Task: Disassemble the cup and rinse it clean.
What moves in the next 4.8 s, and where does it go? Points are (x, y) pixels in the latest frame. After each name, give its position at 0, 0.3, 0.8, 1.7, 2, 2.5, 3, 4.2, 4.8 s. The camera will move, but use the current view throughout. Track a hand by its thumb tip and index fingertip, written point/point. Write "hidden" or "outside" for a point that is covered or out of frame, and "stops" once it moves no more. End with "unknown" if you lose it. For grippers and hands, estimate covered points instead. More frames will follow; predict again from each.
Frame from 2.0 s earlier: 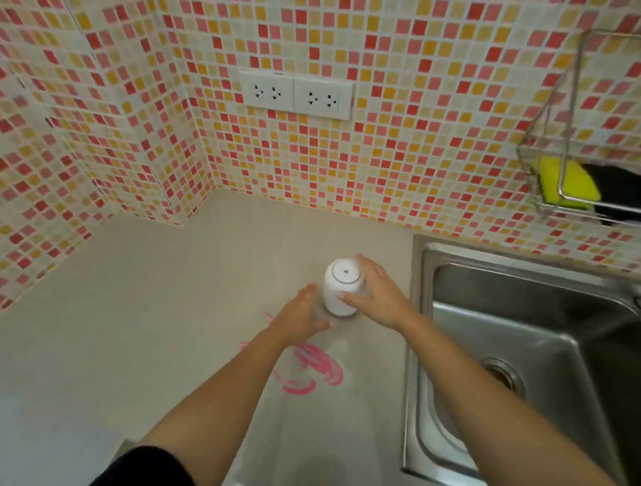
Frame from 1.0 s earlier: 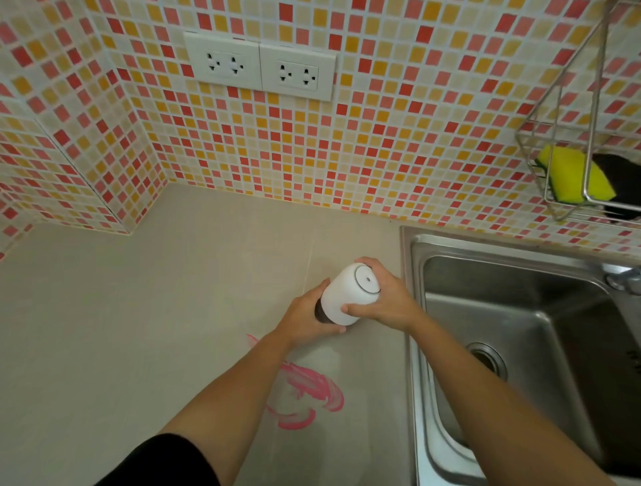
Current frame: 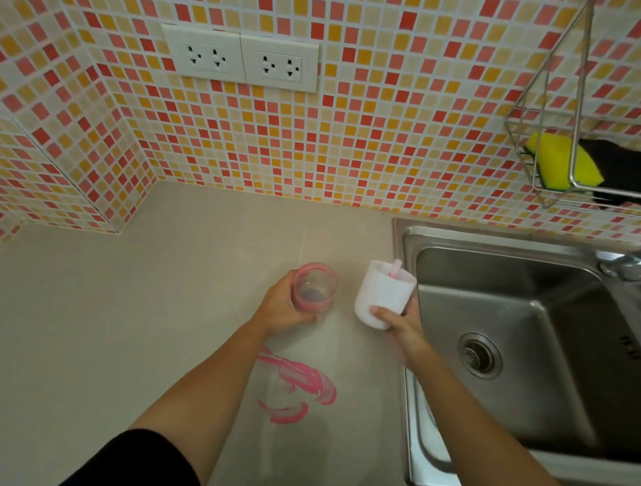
white cylindrical cup cover: (385, 295) (361, 296) stops
clear plastic cup: (314, 289) (303, 289) (292, 282) (569, 318) (549, 316) (576, 307) (601, 287) stops
small pink-stained white stick (toothbrush): (396, 269) (363, 293) (362, 286) stops
chrome faucet handle: hidden hidden hidden (640, 276) (640, 276) (640, 276) (638, 276) (617, 271) (631, 270)
left hand: (318, 319)/(309, 273) (310, 319)/(301, 273) (312, 308)/(289, 266) (576, 349)/(559, 293) (544, 332)/(549, 287) (559, 312)/(592, 279) (613, 313)/(591, 275) (620, 319)/(593, 281) (623, 315)/(595, 275)
right hand: (369, 312)/(389, 286) (341, 321)/(365, 284) (367, 336)/(386, 286) (638, 385)/outside outside outside (629, 314)/outside (617, 305)/(609, 280) outside/(640, 266)

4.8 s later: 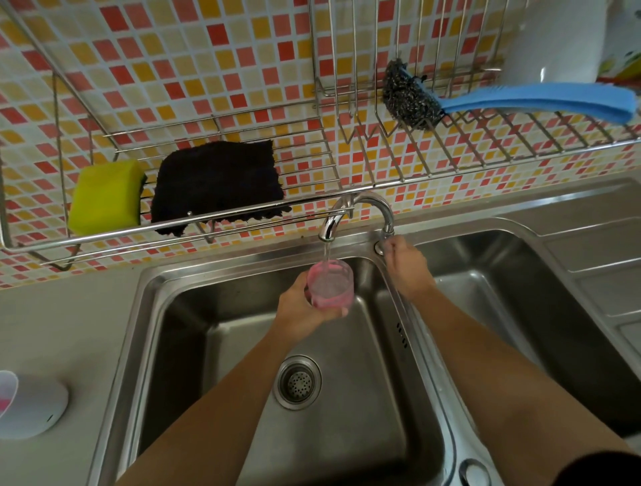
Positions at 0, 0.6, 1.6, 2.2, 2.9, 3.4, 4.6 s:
clear plastic cup: (330, 286) (289, 301) (143, 367) (209, 350) (239, 329) (250, 331) (251, 336)
yellow and green sponge: (107, 198) (107, 198) (101, 136) (240, 365) (273, 319) (281, 321) hidden
chrome faucet handle: (384, 248) hidden hidden (365, 304) stops
left hand: (347, 315)/(324, 274) (308, 337)/(281, 283) (165, 416)/(140, 337) (248, 391)/(208, 311) (260, 370)/(223, 299) (274, 364)/(230, 309) (267, 372)/(228, 316)
right hand: (390, 244)/(391, 241) (331, 232)/(331, 271) (93, 153)/(107, 98) (256, 396)/(216, 339) (298, 342)/(277, 345) (306, 334)/(281, 342) (296, 346)/(274, 345)

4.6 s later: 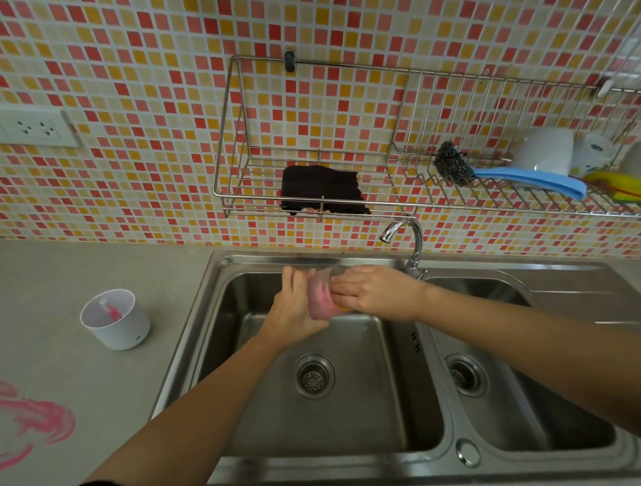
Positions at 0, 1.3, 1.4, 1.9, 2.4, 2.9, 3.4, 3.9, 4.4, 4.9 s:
clear plastic cup: (324, 294) (332, 294) (337, 292) (331, 292) (333, 300) (341, 298) (340, 290) (334, 296) (342, 289) (339, 288)
yellow and green sponge: hidden (346, 310) (348, 310) (359, 277) (350, 310) (350, 295) (351, 305) (356, 286) (347, 309) (354, 283)
left hand: (331, 321)/(311, 277) (340, 319)/(322, 273) (341, 317)/(323, 272) (344, 321)/(324, 265) (343, 326)/(322, 281) (348, 329)/(337, 267) (350, 323)/(334, 279) (345, 325)/(334, 269) (349, 322)/(330, 268) (347, 317)/(330, 266)
right hand: (358, 303)/(340, 302) (374, 329)/(348, 309) (377, 325)/(354, 316) (371, 311)/(346, 309) (380, 319)/(352, 310) (373, 311)/(356, 309) (346, 325)/(348, 316) (377, 310)/(353, 308) (346, 326)/(339, 311) (369, 301)/(339, 299)

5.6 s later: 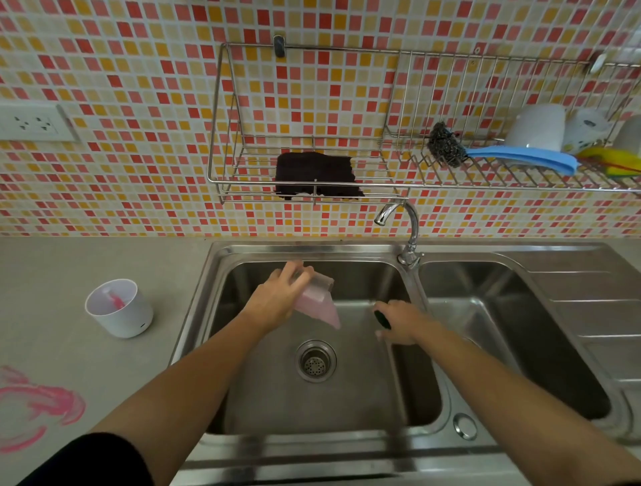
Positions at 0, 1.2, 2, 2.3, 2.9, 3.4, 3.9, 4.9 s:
clear plastic cup: (312, 291) (266, 263) (239, 264) (310, 272) (365, 279) (376, 266) (368, 284) (370, 282)
yellow and green sponge: (383, 319) (352, 214) (256, 167) stops
left hand: (294, 311)/(308, 271) (290, 288)/(258, 252) (258, 295)/(233, 248) (333, 303)/(309, 258) (383, 297)/(354, 269) (392, 278)/(366, 249) (377, 293)/(368, 267) (375, 291)/(373, 262)
right hand: (379, 329)/(375, 311) (359, 204)/(362, 168) (237, 132)/(252, 121) (386, 179)/(388, 164) (406, 289)/(414, 250) (401, 303)/(408, 273) (411, 312)/(418, 288) (412, 312)/(420, 288)

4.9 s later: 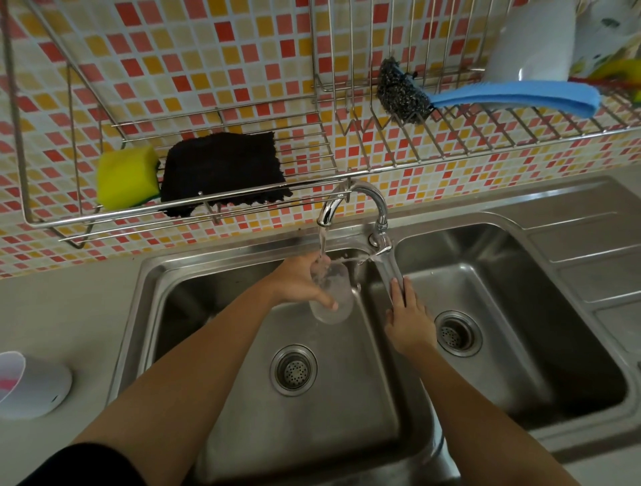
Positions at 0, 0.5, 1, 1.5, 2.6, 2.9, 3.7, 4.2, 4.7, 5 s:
clear plastic cup: (332, 292) (331, 287) (326, 283) (322, 280) (318, 308) (301, 316) (276, 330) (46, 456) outside outside
left hand: (337, 305)/(333, 262) (335, 304)/(331, 258) (329, 302)/(323, 254) (332, 296)/(325, 249) (330, 331)/(315, 291) (297, 334)/(305, 291) (292, 352)/(268, 311) outside/(16, 426) outside outside
right hand: (390, 308)/(397, 277) (389, 308)/(396, 277) (389, 308)/(397, 278) (391, 280)/(397, 259) (386, 303)/(398, 280) (392, 308)/(399, 282) (372, 321)/(383, 294) (149, 404)/(169, 371) (67, 410)/(119, 368) (76, 405)/(114, 364)

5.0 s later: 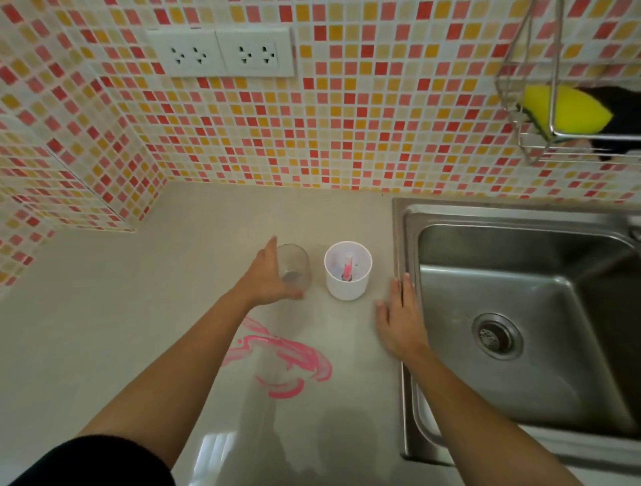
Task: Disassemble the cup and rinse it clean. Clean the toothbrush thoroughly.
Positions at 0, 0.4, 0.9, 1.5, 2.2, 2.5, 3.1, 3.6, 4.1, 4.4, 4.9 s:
small pink-stained white stick (toothbrush): (348, 269) (348, 267) (348, 257) (432, 209) (525, 224) (573, 241) (640, 254) outside outside outside outside
yellow and green sponge: (564, 110) (564, 110) (564, 110) (564, 110) (594, 57) outside outside outside outside outside outside
left hand: (304, 293)/(275, 235) (350, 255)/(353, 245) (353, 246)/(345, 251) (407, 188)/(417, 201) (511, 200)/(516, 206) (556, 239)/(571, 249) outside outside outside outside outside
right hand: (379, 300)/(396, 278) (334, 302)/(358, 256) (330, 296)/(355, 260) (605, 176)/(623, 163) (610, 48)/(610, 47) outside outside outside outside outside outside

